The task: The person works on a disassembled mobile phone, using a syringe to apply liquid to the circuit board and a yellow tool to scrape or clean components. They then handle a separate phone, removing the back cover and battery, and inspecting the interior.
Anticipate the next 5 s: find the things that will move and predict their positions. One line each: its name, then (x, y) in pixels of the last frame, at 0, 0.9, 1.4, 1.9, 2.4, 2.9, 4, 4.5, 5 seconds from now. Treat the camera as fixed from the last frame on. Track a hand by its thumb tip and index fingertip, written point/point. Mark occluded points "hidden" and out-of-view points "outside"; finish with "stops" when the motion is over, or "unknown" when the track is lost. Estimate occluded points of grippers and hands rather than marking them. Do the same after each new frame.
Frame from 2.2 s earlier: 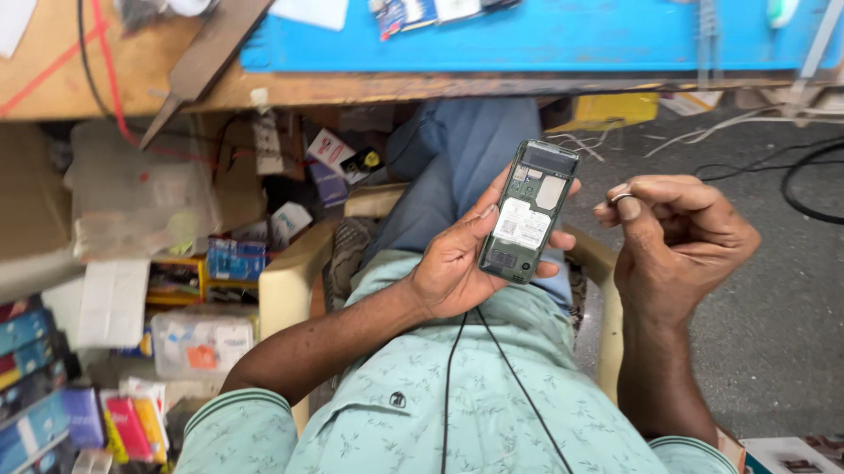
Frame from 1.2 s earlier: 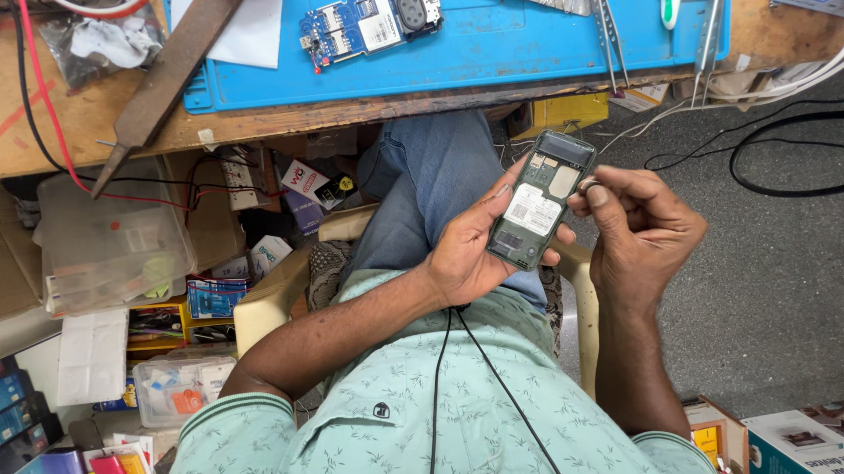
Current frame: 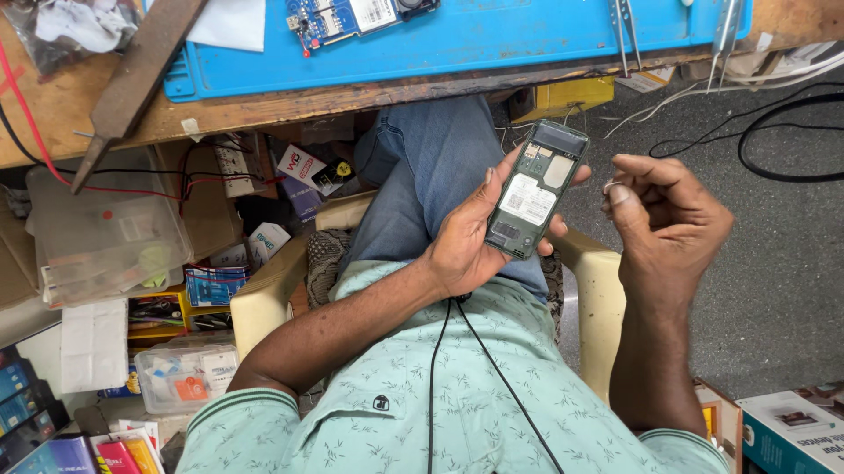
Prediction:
small SIM card: (611, 187) (597, 179) (592, 180) (585, 177) (578, 177) (577, 175) (528, 154) (524, 157) hidden
left hand: (489, 165)/(542, 136) (488, 167)/(540, 139) (488, 168)/(540, 142) (488, 170)/(540, 146) (485, 172)/(538, 148) (485, 171)/(539, 149) (488, 176)/(526, 143) (485, 174)/(525, 144) (480, 181)/(518, 148)
right hand: (615, 187)/(619, 171) (603, 182)/(610, 169) (598, 182)/(606, 169) (591, 181)/(597, 168) (585, 180)/(590, 168) (583, 180)/(588, 167) (535, 166)/(540, 158) (526, 172)/(528, 156) (516, 178)/(521, 164)

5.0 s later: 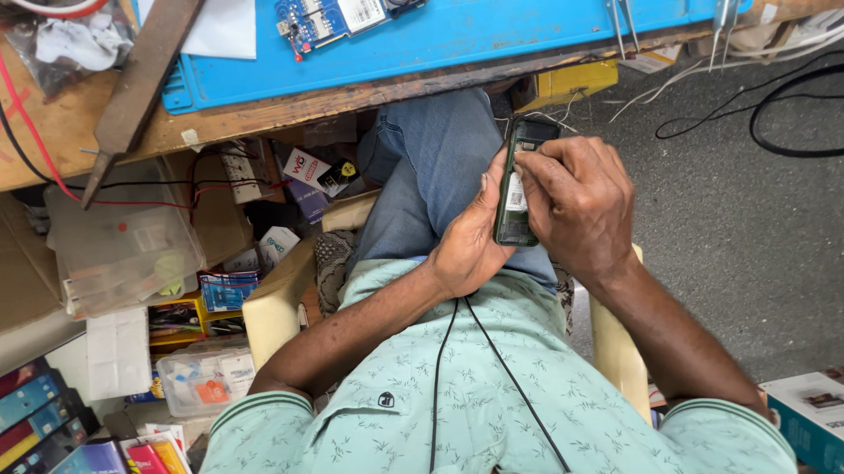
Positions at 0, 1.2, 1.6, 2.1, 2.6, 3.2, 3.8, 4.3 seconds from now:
dark green phone body: (525, 182) (517, 170) (500, 161) (507, 115) (506, 103) (502, 97) (504, 102) (509, 101)
metal tweezers: (620, 17) (620, 17) outside (771, 7) (622, 95) (581, 122) (602, 99) outside
left hand: (483, 174)/(520, 139) (492, 163)/(520, 140) (490, 142)/(505, 144) (497, 92)/(510, 107) (494, 80)/(504, 87) (495, 74)/(491, 80) (492, 80)/(498, 87) (489, 86)/(511, 89)
right hand: (520, 170)/(523, 155) (566, 158)/(551, 128) (604, 17)/outside (717, 16)/outside (563, 75)/(588, 64) (530, 80)/(551, 77) (545, 76)/(564, 71) outside

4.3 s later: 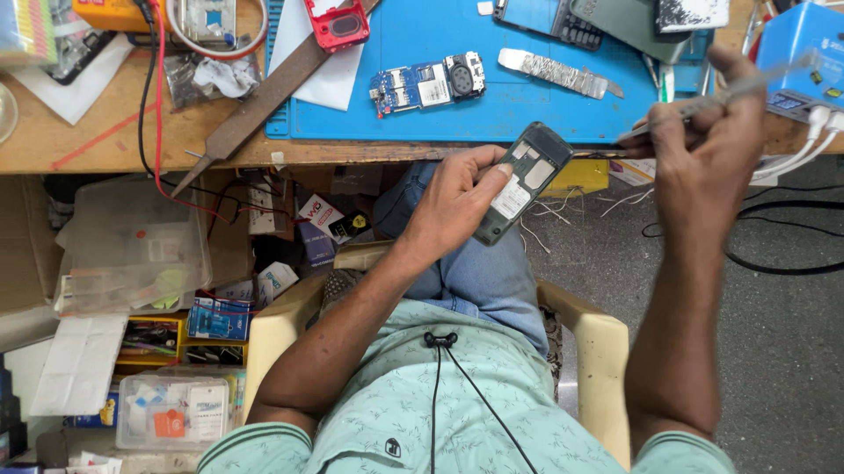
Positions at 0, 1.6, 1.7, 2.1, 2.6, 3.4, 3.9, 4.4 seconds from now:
dark green phone body: (522, 183) (509, 161) (502, 156) (436, 116) (376, 97) (515, 126) stops
small SIM card: hidden hidden hidden (587, 115) hidden hidden (512, 96) (510, 94)
metal tweezers: (712, 101) hidden (639, 63) stops
left hand: (508, 168)/(524, 174) (477, 161)/(494, 130) (477, 153)/(497, 123) (410, 95)/(430, 73) (386, 143)/(374, 50) (501, 165)/(503, 95) stops
right hand: (663, 112)/(704, 67) (653, 132)/(644, 126) (801, 96)/(796, 97) (593, 115)/(601, 105) (612, 128)/(618, 114) (606, 124)/(615, 120) (523, 104)/(528, 96) (519, 103)/(524, 92)

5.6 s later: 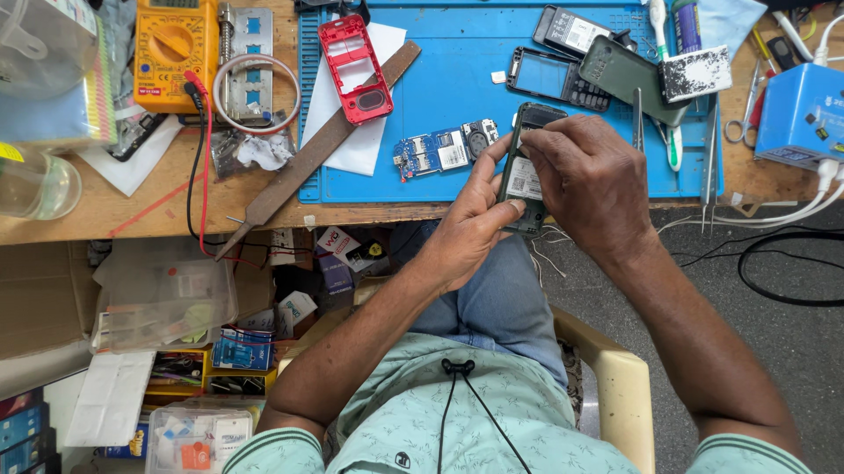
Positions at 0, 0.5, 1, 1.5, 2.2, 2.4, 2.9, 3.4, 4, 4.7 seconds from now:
dark green phone body: (529, 167) (528, 168) (475, 168) (318, 162) (503, 141) (511, 141) (488, 149) (427, 135) (445, 115) (496, 126)
worn white and black battery: (695, 72) (695, 72) (684, 74) (677, 74) (587, 149) (523, 158) (492, 161) (438, 150) (452, 130) hidden
dark green back cover: (632, 80) (632, 80) (632, 80) (632, 80) (632, 80) (632, 80) (632, 80) (605, 65) (614, 60) (496, 123)
left hand: (522, 208)/(517, 135) (521, 209)/(518, 135) (475, 209)/(466, 128) (295, 138)/(288, 107) (456, 98)/(503, 51) (467, 97)/(513, 55) (450, 96)/(496, 50) (398, 96)/(419, 50) (388, 85)/(419, 34) (458, 98)/(486, 41)
right hand: (527, 152)/(529, 138) (529, 142)/(533, 133) (634, 70)/(634, 58) (672, 102)/(676, 42) (599, 162)/(609, 112) (533, 156)/(539, 118) (515, 162)/(496, 141) (649, 93)/(631, 66) (639, 98)/(646, 67) (528, 141)/(530, 123)

